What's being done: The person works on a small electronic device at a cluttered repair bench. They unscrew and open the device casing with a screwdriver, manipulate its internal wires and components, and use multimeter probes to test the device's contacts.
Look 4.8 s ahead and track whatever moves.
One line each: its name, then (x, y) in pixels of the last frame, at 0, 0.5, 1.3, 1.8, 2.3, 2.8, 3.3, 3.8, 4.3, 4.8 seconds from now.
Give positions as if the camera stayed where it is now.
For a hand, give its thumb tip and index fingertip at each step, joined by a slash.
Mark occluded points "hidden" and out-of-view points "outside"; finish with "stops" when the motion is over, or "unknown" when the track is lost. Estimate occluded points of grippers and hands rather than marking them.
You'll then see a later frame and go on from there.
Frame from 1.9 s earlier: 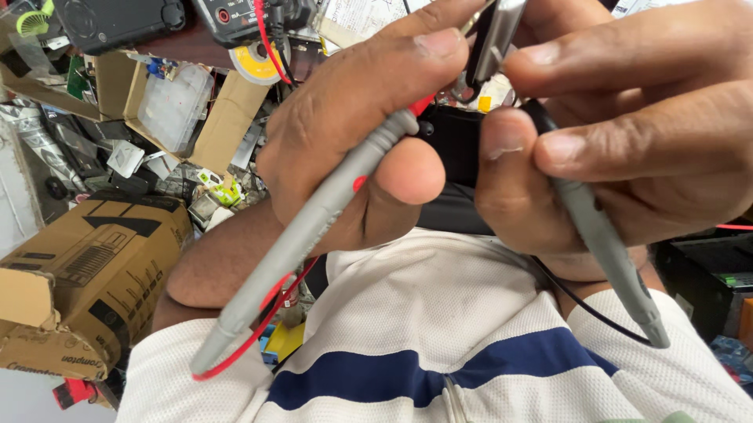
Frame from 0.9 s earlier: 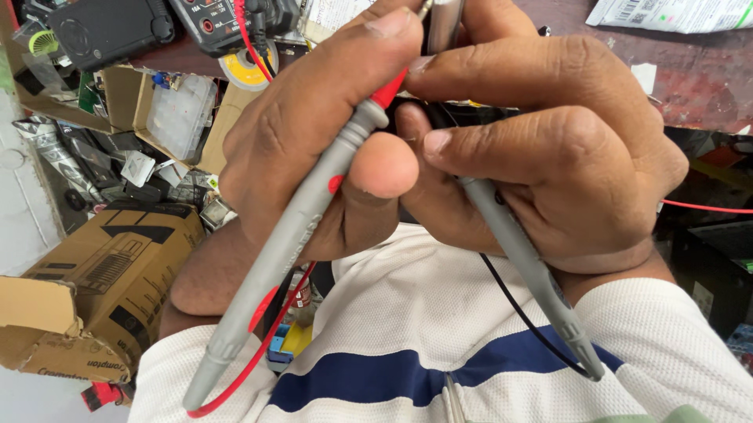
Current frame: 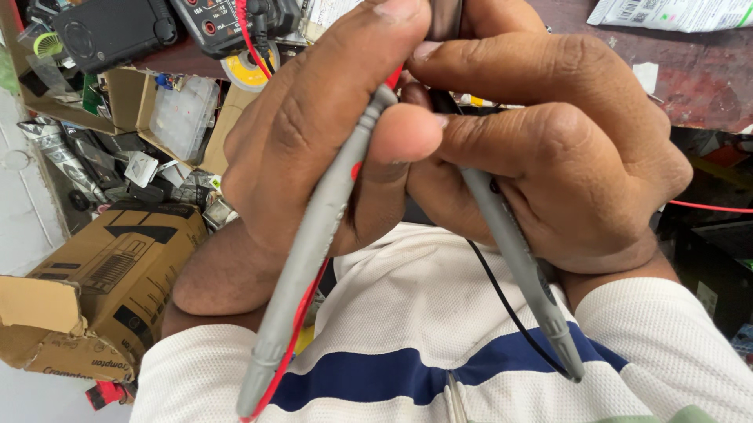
grey multimeter probe with red lead: (320, 223) (325, 209) (341, 222) (354, 225) (353, 221) (343, 207) (361, 203) (378, 218) stops
grey multimeter probe with black lead: (506, 235) (515, 239) (499, 231) (500, 229) (495, 226) (596, 189) (541, 179) (551, 196) (550, 190) (548, 185)
black neckband device with exposed silver battery: (445, 18) (445, 34) (448, 30) (452, 26) (448, 25) (438, 21) outside outside outside outside
left hand: (415, 114)/(379, 18) (435, 115)/(403, 18) (421, 119)/(402, 23) (417, 110)/(407, 26) (427, 98)/(404, 24) (423, 80)/(398, 1) (439, 75)/outside (450, 91)/(422, 18) (448, 88)/(419, 21) (447, 85)/(417, 16)
right hand: (382, 148)/(443, 116) (383, 123)/(461, 121) (384, 141)/(443, 113) (385, 145)/(450, 114) (394, 138)/(446, 108) (494, 61)/(545, 20) (435, 66)/(508, 56) (431, 65)/(504, 60) (436, 60)/(497, 54) (437, 56)/(497, 50)

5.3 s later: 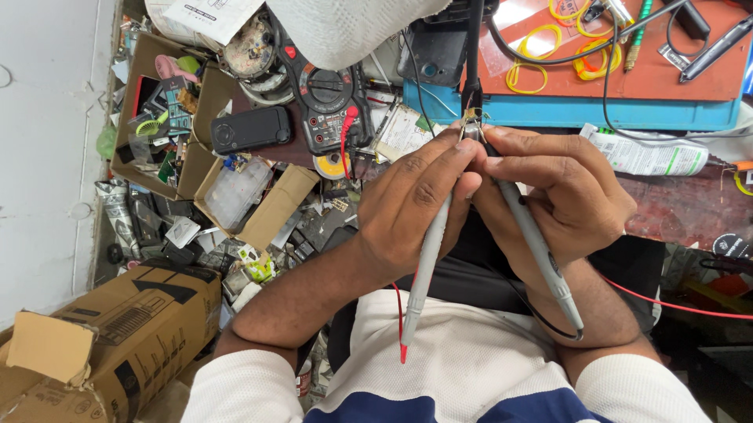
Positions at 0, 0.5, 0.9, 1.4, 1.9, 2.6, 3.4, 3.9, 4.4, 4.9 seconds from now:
grey multimeter probe with red lead: (431, 243) (429, 242) (424, 242) (415, 239) (433, 241) (434, 249) (430, 247) (426, 244) (415, 232) (427, 239)
grey multimeter probe with black lead: (533, 235) (533, 236) (561, 239) (538, 197) (536, 210) (541, 214) (540, 218) (539, 217) (552, 205) (544, 205)
left hand: (477, 170)/(465, 141) (473, 168)/(464, 139) (471, 170)/(459, 141) (459, 168)/(450, 135) (475, 177)/(460, 145) (479, 194)/(463, 153) (477, 195)/(459, 147) (472, 190)/(456, 146) (469, 182)/(461, 145) (473, 177)/(463, 145)
right hand: (466, 160)/(499, 157) (467, 159)/(501, 159) (502, 156)/(544, 159) (462, 158)/(509, 139) (463, 169)/(508, 156) (467, 170)/(512, 162) (464, 168)/(511, 159) (462, 167)/(507, 162) (477, 166)/(520, 156) (472, 161)/(516, 142)

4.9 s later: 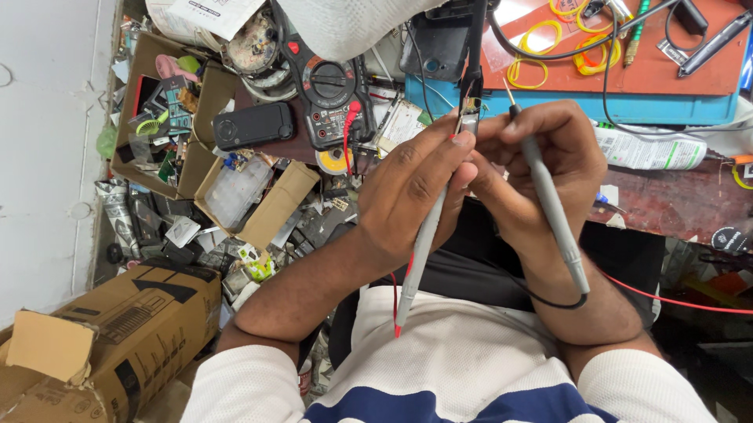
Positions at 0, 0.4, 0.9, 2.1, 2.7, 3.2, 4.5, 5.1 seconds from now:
grey multimeter probe with red lead: (428, 227) (426, 229) (445, 232) (447, 228) (442, 222) (436, 222) (436, 224) (411, 225)
grey multimeter probe with black lead: (546, 194) (564, 231) (547, 223) (551, 214) (543, 201) (530, 198) (528, 201) (539, 213)
black neckband device with exposed silver battery: (468, 121) (464, 124) (469, 129) (466, 124) (457, 118) (455, 115) (451, 118) (453, 131)
left hand: (474, 165)/(465, 131) (468, 165)/(459, 134) (476, 164)/(471, 135) (477, 160)/(471, 132) (465, 153)/(461, 124) (461, 153)/(456, 124) (456, 149)/(452, 122) (444, 170)/(451, 149)
right hand: (473, 151)/(517, 131) (521, 154)/(542, 151) (491, 164)/(519, 157) (493, 156)/(519, 148) (480, 148)/(503, 142) (480, 148)/(502, 148) (475, 150)/(493, 152) (500, 144)/(512, 138)

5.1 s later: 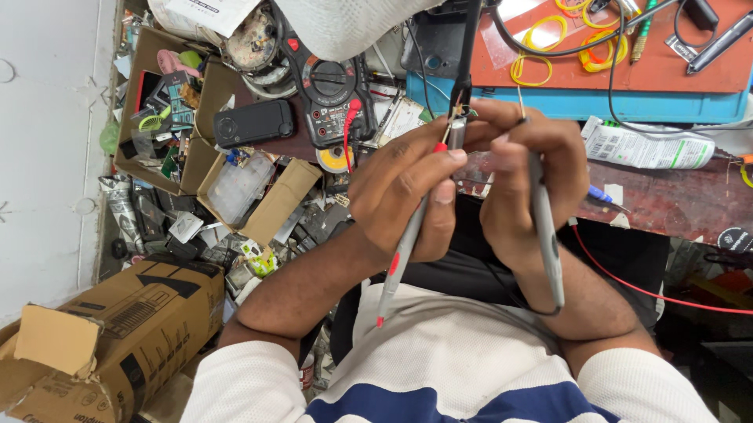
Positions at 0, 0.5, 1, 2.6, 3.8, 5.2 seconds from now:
grey multimeter probe with red lead: (414, 223) (425, 234) (471, 186) (495, 250) (516, 129) (537, 144)
grey multimeter probe with black lead: (542, 211) (552, 187) (628, 166) (671, 123) (652, 174) (667, 177)
black neckband device with exposed silver battery: (456, 129) (466, 120) (571, 67) (619, 67) (625, 102) (639, 107)
left hand: (447, 168)/(455, 147) (459, 252)/(471, 184) (488, 153)/(456, 150) (580, 203)/(585, 174) (602, 77)/(588, 83) (620, 87)/(615, 77)
right hand: (504, 142)/(516, 136) (471, 143)/(522, 133) (529, 119)/(572, 111) (644, 68)/(674, 71) (633, 123)/(673, 131) (627, 122)/(673, 135)

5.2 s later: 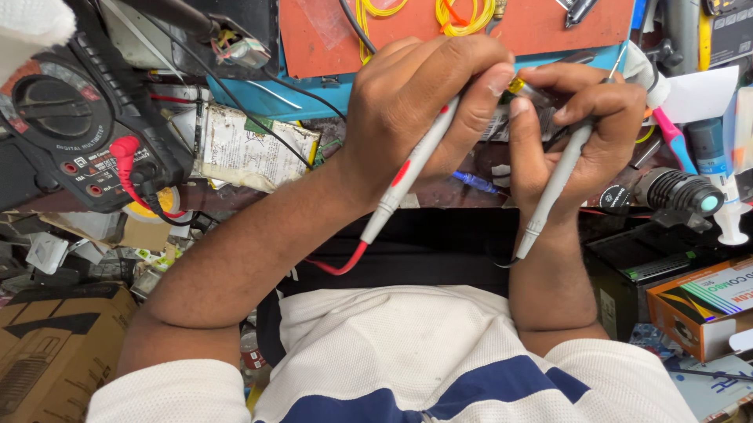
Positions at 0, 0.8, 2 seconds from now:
grey multimeter probe with red lead: (414, 165) (455, 161) (455, 159)
grey multimeter probe with black lead: (565, 167) (574, 166) (542, 188)
left hand: (505, 76)/(497, 63) (513, 99)/(495, 87) (493, 101)/(484, 100)
right hand: (518, 96)/(569, 114) (541, 81)/(585, 106) (526, 100)/(568, 136)

